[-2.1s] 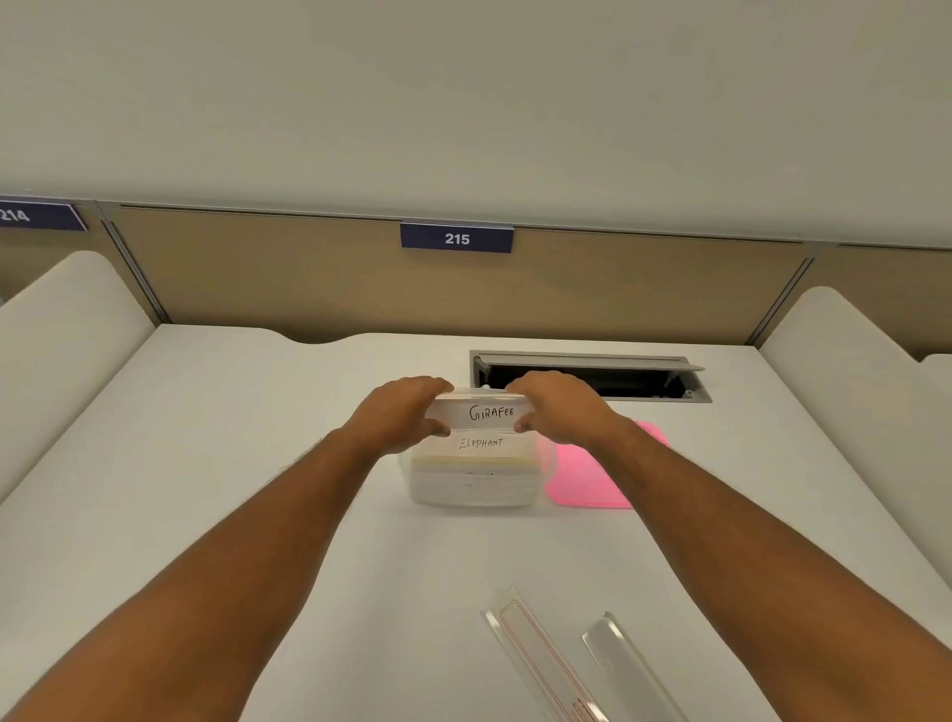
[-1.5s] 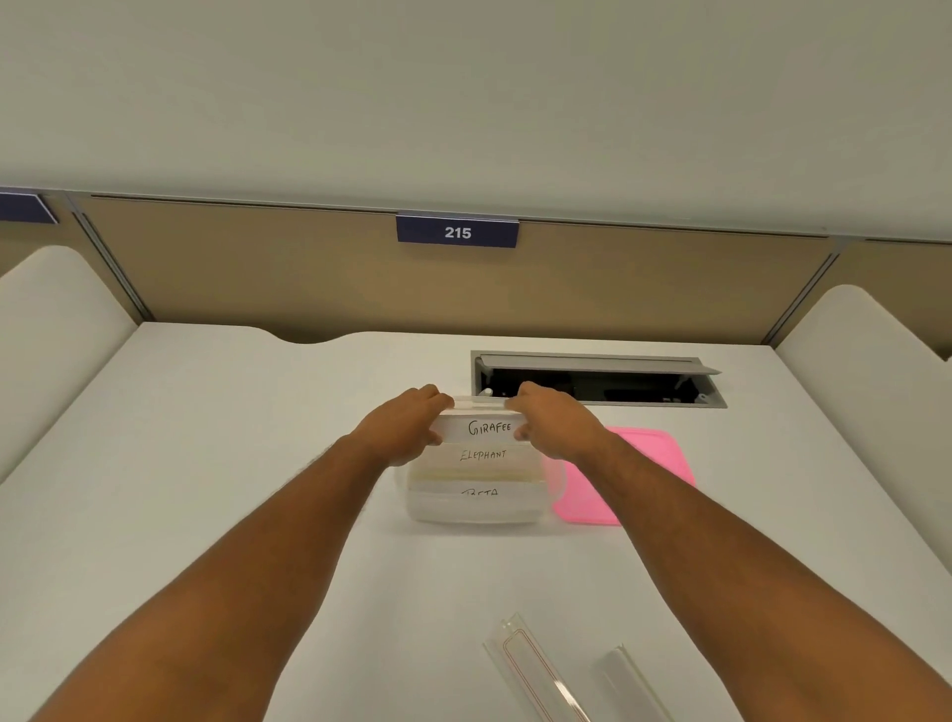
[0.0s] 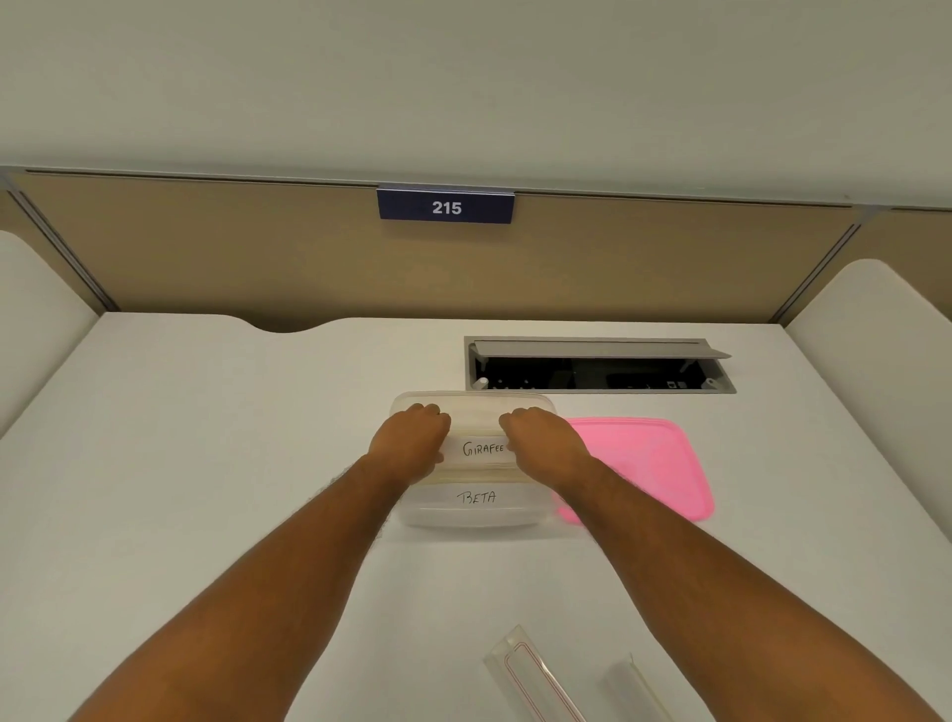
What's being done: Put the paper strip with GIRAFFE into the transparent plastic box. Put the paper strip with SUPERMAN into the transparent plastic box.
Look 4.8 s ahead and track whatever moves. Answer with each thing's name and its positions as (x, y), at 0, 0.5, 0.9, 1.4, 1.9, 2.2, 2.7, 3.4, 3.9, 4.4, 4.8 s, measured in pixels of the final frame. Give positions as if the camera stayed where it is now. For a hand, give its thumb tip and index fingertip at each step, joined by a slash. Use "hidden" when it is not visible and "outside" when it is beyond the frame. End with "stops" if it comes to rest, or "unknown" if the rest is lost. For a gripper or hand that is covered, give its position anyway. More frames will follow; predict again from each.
paper strip labeled SUPERMAN: (538, 686) (538, 686) (538, 686) (538, 686) (572, 710) (567, 699) (572, 629) (564, 574) (500, 476) (474, 473) (467, 490)
left hand: (439, 450)/(436, 431) (449, 444)/(449, 426) (468, 494)/(479, 470) (469, 581)/(492, 567) (460, 624)/(493, 617) (469, 613)/(498, 600) (476, 599)/(522, 531) (488, 562)/(502, 501) (448, 479)/(442, 414) (436, 463)/(434, 414) (423, 470)/(422, 448)
right hand: (522, 437)/(514, 434) (509, 448)/(514, 440) (512, 490)/(516, 479) (523, 569)/(518, 575) (515, 673)/(527, 661) (522, 644)/(514, 646) (514, 555)/(513, 565) (511, 511)/(514, 524) (511, 467)/(524, 437) (511, 458)/(505, 419) (505, 469)/(503, 452)

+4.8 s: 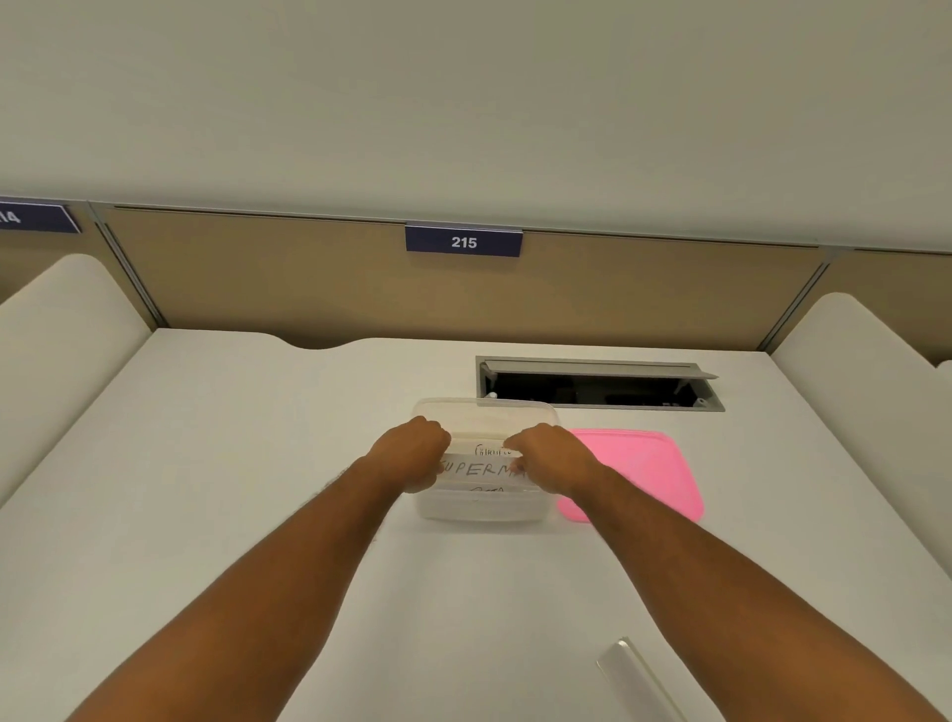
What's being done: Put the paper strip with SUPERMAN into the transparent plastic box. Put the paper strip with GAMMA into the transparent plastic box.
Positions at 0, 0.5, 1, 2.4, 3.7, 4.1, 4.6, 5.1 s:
paper strip labeled GAMMA: (644, 686) (644, 686) (644, 686) (644, 686) (550, 576) (561, 506) (545, 459) (510, 419)
left hand: (441, 463)/(440, 445) (434, 478)/(440, 458) (430, 470)/(442, 458) (553, 569)/(558, 562) (522, 501)/(540, 501) (506, 457)/(525, 453) (458, 408)/(492, 405) (480, 440)/(481, 393)
right hand: (513, 464)/(511, 451) (517, 476)/(516, 471) (518, 478)/(513, 470) (591, 603)/(617, 593) (541, 488)/(555, 487) (548, 505)/(549, 496) (553, 504)/(553, 476) (533, 439)/(535, 403)

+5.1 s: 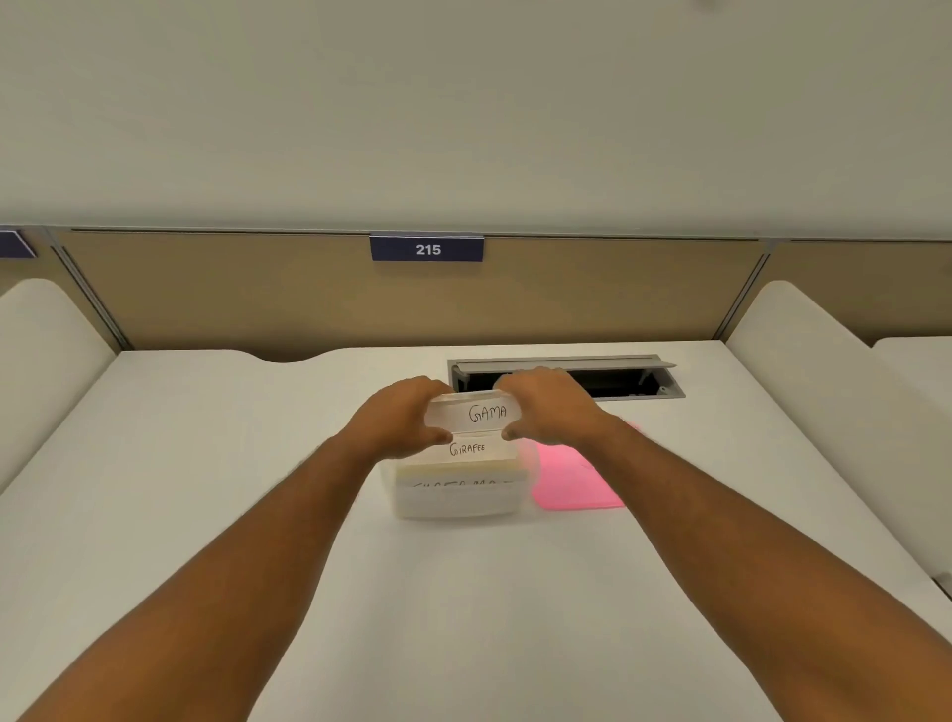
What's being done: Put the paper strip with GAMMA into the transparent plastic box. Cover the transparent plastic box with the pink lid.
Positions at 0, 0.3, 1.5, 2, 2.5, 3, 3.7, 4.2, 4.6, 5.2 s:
paper strip labeled GAMMA: (479, 414) (466, 410) (454, 430) (457, 446) (462, 445) (462, 445) (462, 445) (462, 445) hidden hidden
pink plastic lid: (580, 475) (580, 475) (580, 475) (580, 475) (580, 475) (592, 461) (538, 314) (459, 358) (456, 426) (457, 438)
left hand: (451, 435)/(450, 390) (437, 427)/(435, 389) (414, 436)/(417, 421) (409, 442)/(416, 438) (421, 443)/(427, 431) (437, 461)/(441, 445) (445, 436)/(442, 422) (395, 413)/(414, 424) (381, 453)/(388, 456) (389, 457)/(376, 455)
right hand: (502, 431)/(501, 396) (495, 424)/(489, 392) (491, 423)/(481, 416) (503, 433)/(488, 429) (551, 437)/(538, 428) (536, 513)/(539, 500) (550, 353)/(543, 347) (526, 369)/(514, 363) (534, 452)/(542, 436) (537, 464)/(539, 453)

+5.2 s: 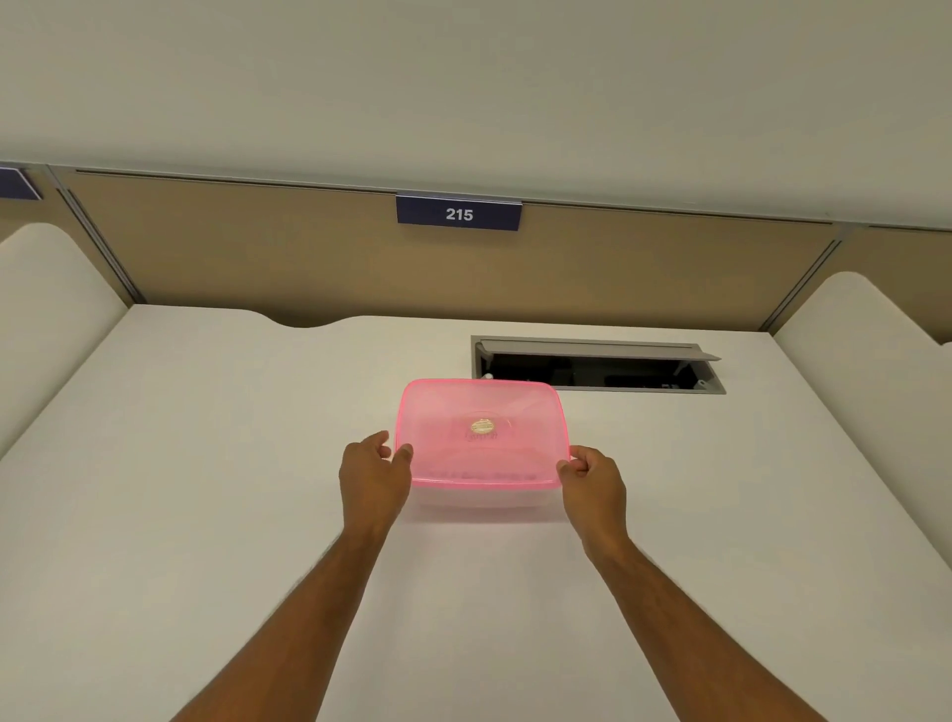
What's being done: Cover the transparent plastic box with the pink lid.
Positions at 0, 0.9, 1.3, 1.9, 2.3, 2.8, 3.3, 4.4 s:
left hand: (406, 443)/(393, 439) (436, 379)/(426, 383) (432, 379)/(424, 386) (432, 379)/(424, 389) (421, 395)/(399, 404) (396, 412)/(389, 432) (432, 414)/(422, 399) (470, 422)/(444, 377)
right hand: (565, 462)/(567, 449) (530, 372)/(534, 385) (541, 373)/(543, 382) (547, 374)/(548, 390) (557, 405)/(568, 424) (564, 418)/(556, 446) (543, 422)/(557, 423) (498, 422)/(519, 384)

